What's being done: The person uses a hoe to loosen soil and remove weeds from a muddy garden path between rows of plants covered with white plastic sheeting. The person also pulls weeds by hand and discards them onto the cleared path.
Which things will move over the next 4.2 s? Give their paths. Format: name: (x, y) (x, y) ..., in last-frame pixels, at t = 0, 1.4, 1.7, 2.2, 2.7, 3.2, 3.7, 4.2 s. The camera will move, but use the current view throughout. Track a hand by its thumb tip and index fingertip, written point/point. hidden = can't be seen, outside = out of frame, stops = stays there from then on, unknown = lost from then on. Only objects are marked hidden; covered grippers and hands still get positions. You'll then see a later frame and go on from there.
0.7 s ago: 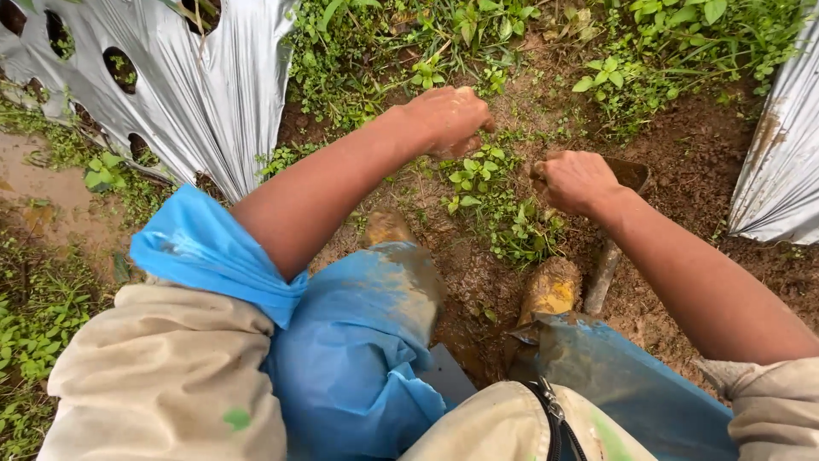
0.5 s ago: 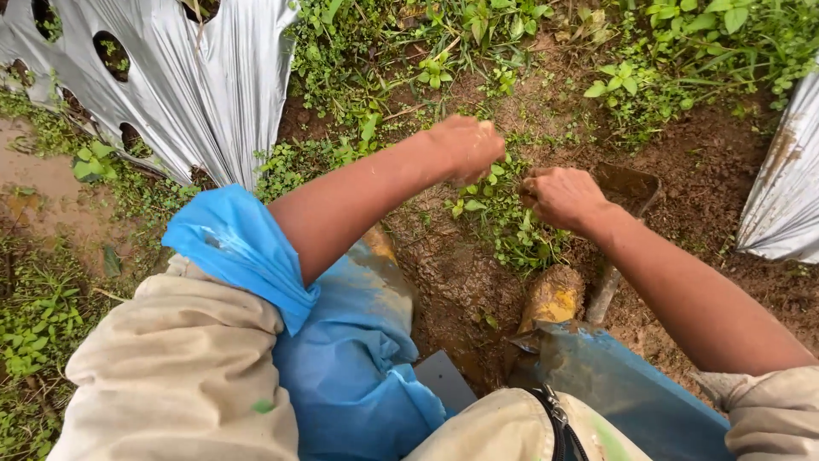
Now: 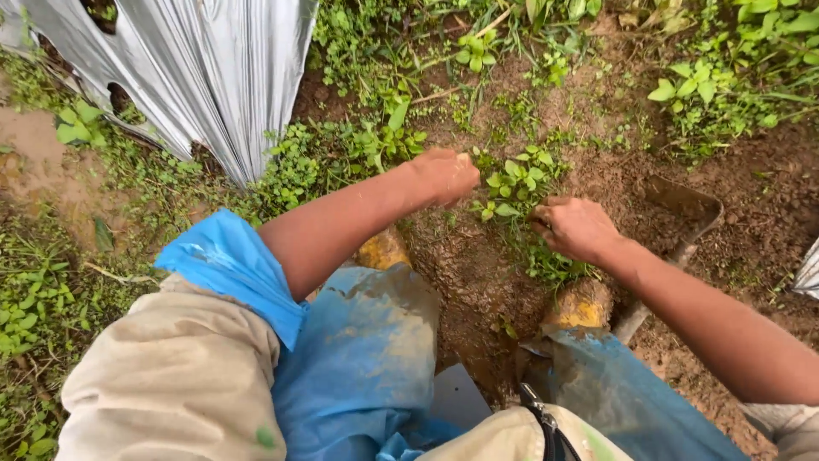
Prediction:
clump of small green weeds: (550, 256) (569, 238) (570, 235) stops
left hand: (459, 194)/(453, 198) (466, 180)/(462, 189) (477, 207)/(475, 211) (469, 213)/(478, 206) (460, 216)/(473, 202) (480, 199)/(479, 201) (494, 182)/(480, 207) (482, 202)/(498, 191)
right hand: (537, 224)/(542, 220) (543, 246)/(547, 241) (531, 227)/(528, 216) (492, 236)/(487, 221) (500, 245)/(497, 231) (506, 242)/(507, 238) (576, 235)/(561, 218) (510, 225)/(507, 218)

